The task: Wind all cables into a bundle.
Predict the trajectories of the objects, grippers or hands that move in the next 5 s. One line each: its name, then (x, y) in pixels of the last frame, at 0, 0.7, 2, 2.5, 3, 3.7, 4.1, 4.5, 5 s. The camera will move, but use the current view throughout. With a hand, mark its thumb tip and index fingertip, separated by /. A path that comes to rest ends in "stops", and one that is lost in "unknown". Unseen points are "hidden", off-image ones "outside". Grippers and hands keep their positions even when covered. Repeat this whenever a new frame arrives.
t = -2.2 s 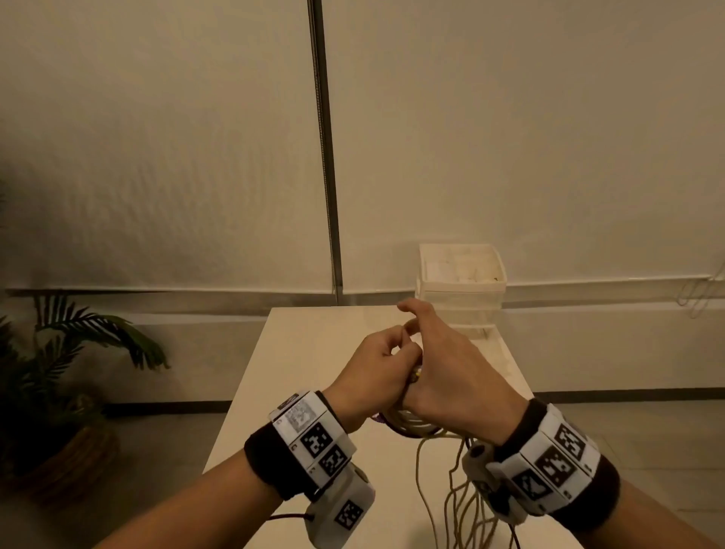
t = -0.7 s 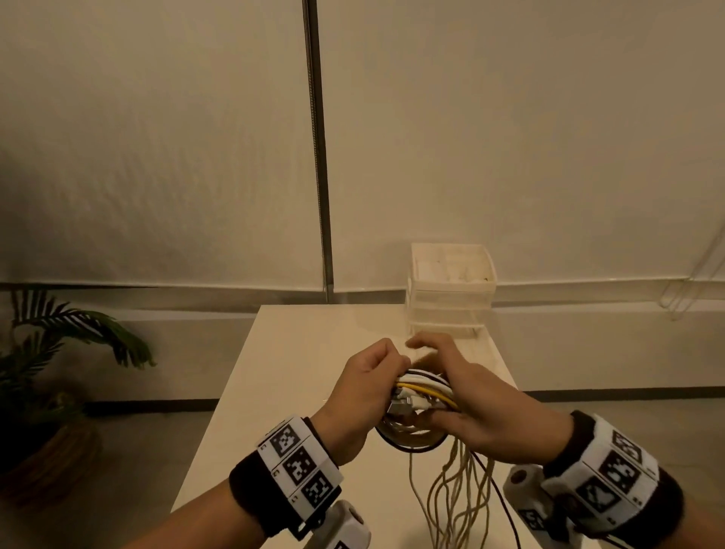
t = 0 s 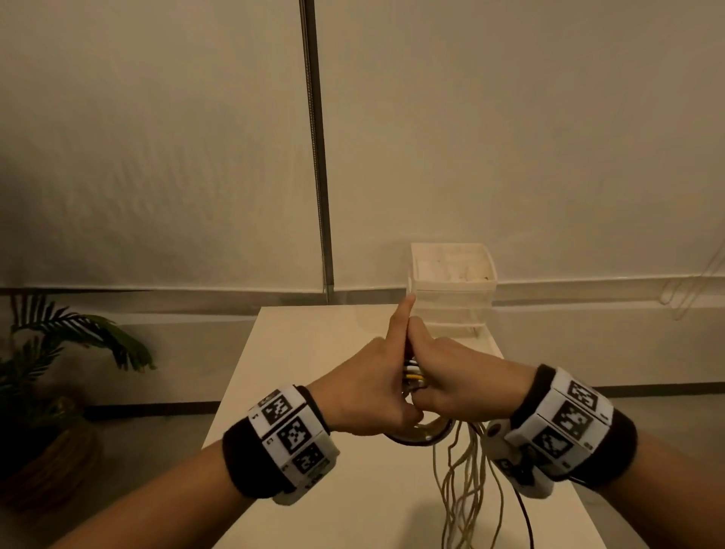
bundle of white, yellow and black cables: (419, 417) (412, 373) (390, 390) (416, 343) (407, 296) (393, 308) (408, 305) (392, 314) (392, 323)
left hand: (419, 410)/(414, 289) (397, 359)/(397, 360) (412, 348)/(403, 332) (435, 274)/(422, 261) (391, 222)/(365, 231) (387, 282)/(383, 257) (392, 290)/(366, 244) (341, 222)/(347, 217) (401, 251)/(405, 255)
right hand: (405, 392)/(387, 340) (412, 380)/(417, 346) (406, 354)/(399, 365) (423, 315)/(425, 332) (423, 330)/(420, 301) (393, 324)/(400, 302) (408, 323)/(418, 305) (393, 333)/(403, 322) (405, 328)/(416, 312)

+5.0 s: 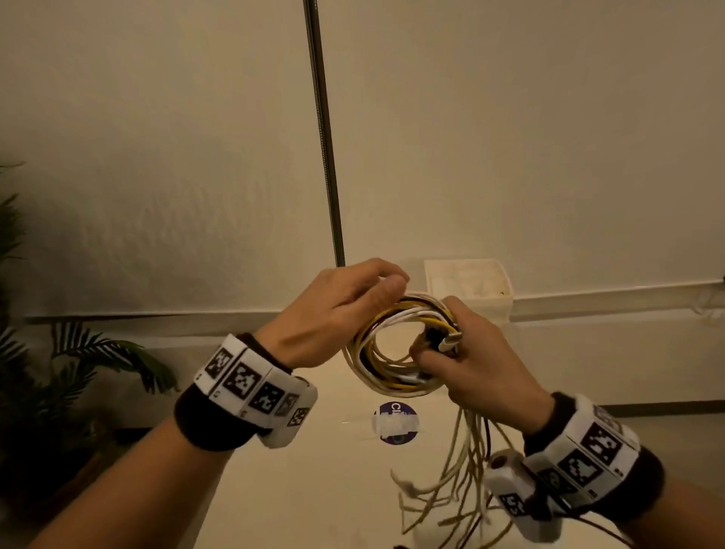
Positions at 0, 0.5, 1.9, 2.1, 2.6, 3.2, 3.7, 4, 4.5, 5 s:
bundle of white, yellow and black cables: (399, 344) (408, 352) (422, 381) (423, 384) (415, 418) (410, 412) (432, 375) (436, 380) (416, 395) (420, 359)
left hand: (402, 276)/(409, 278) (448, 379)/(426, 314) (397, 316)/(411, 333) (396, 324)/(411, 335) (446, 358)/(426, 301) (437, 412)/(431, 377) (432, 354)/(427, 327) (428, 355)/(422, 340) (446, 369)/(422, 350) (403, 301)/(401, 318)
right hand: (413, 349)/(422, 333) (391, 371)/(395, 325) (415, 383)/(423, 347) (414, 388)/(417, 358) (414, 397)/(416, 345) (412, 411)/(445, 362) (435, 394)/(438, 380) (445, 378)/(443, 367) (400, 366)/(404, 351) (432, 351)/(429, 333)

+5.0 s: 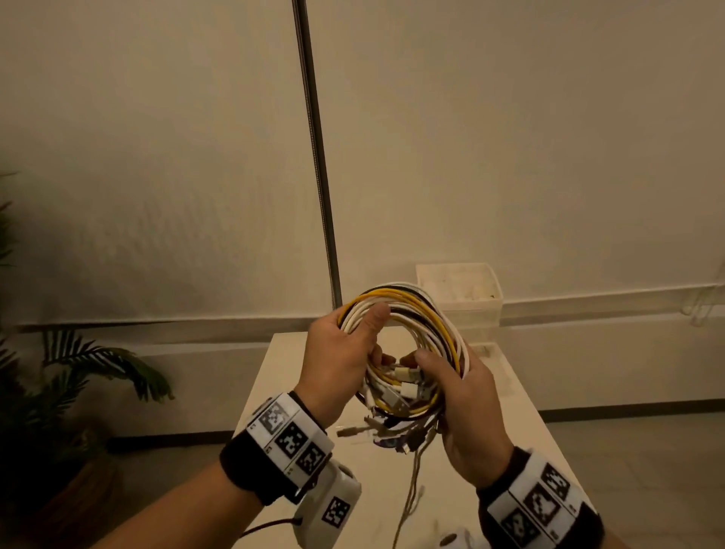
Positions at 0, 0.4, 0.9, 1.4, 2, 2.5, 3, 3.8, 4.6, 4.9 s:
bundle of white, yellow and black cables: (403, 360) (401, 356) (381, 383) (388, 388) (403, 351) (403, 361) (403, 401) (397, 375) (403, 347) (396, 355)
left hand: (386, 304)/(385, 321) (377, 309)/(380, 333) (412, 353)/(395, 330) (414, 338)/(400, 326) (389, 307)/(386, 310) (397, 332)/(388, 316) (424, 362)/(415, 323) (399, 315)/(392, 331) (362, 309)/(366, 292) (418, 336)/(407, 308)
right hand: (416, 353)/(413, 335) (399, 356)/(424, 325) (387, 354)/(378, 325) (389, 365)/(402, 318) (447, 319)/(426, 301) (400, 333)/(417, 296) (375, 382)/(374, 328) (400, 370)/(410, 304) (411, 327)/(414, 294) (382, 335)/(383, 297)

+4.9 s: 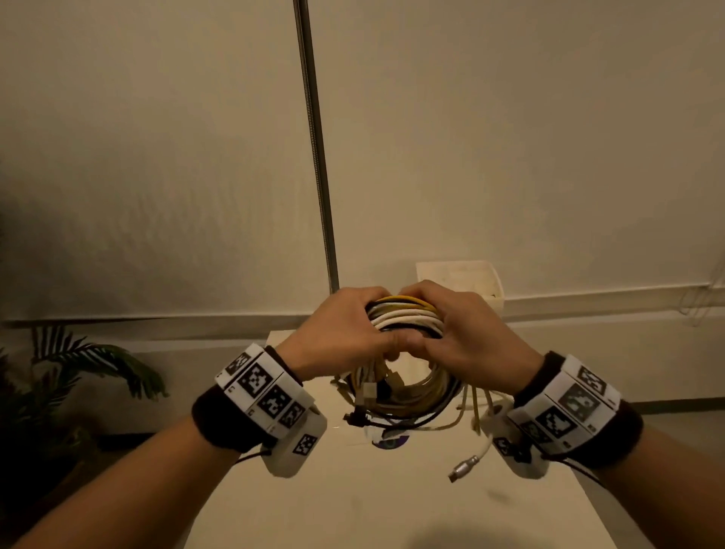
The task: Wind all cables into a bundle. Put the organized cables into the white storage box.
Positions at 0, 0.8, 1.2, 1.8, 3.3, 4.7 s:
bundle of white, yellow and black cables: (401, 362) (412, 321) (406, 312) (374, 348) (479, 310) (476, 310)
left hand: (426, 343)/(412, 311) (385, 287)/(385, 289) (376, 280)/(381, 286) (390, 363)/(380, 338) (458, 350)/(461, 364) (471, 383)/(443, 355)
right hand: (387, 340)/(387, 299) (433, 316)/(435, 295) (413, 315)/(439, 282) (399, 356)/(411, 320) (469, 362)/(471, 367) (484, 369)/(477, 356)

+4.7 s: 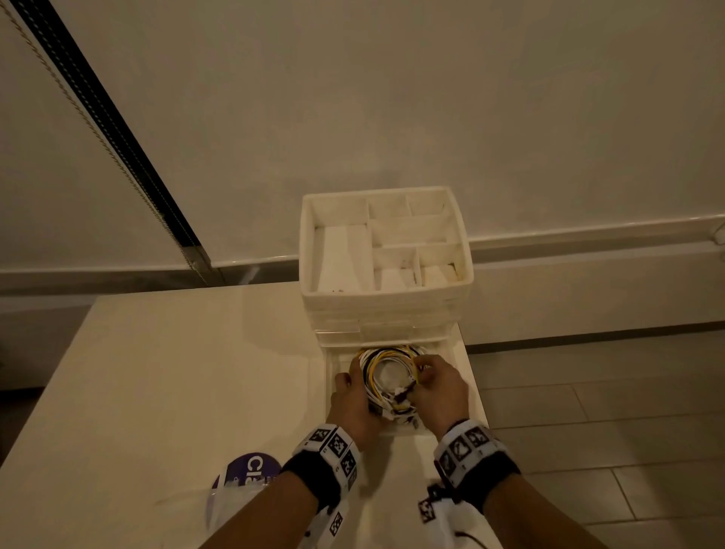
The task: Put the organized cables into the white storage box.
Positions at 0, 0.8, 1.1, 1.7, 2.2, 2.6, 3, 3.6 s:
bundle of white, yellow and black cables: (392, 379) (395, 385) (397, 357) (397, 357) (397, 357) (397, 357) (397, 357) hidden
translucent white plastic drawer: (392, 388) (392, 388) (392, 388) (393, 391) (391, 374) (390, 374) (391, 360) (388, 350)
left hand: (398, 417)/(362, 355) (389, 409)/(363, 363) (327, 386)/(302, 347) (330, 377)/(334, 339) (328, 348)/(331, 343) (341, 416)/(320, 331) (341, 380)/(332, 337) (336, 351)/(326, 343)
right hand: (423, 393)/(416, 365) (454, 383)/(443, 377) (450, 379)/(458, 326) (452, 371)/(446, 335) (441, 344)/(451, 337) (448, 405)/(440, 324) (438, 371)/(444, 327) (436, 348)/(442, 330)

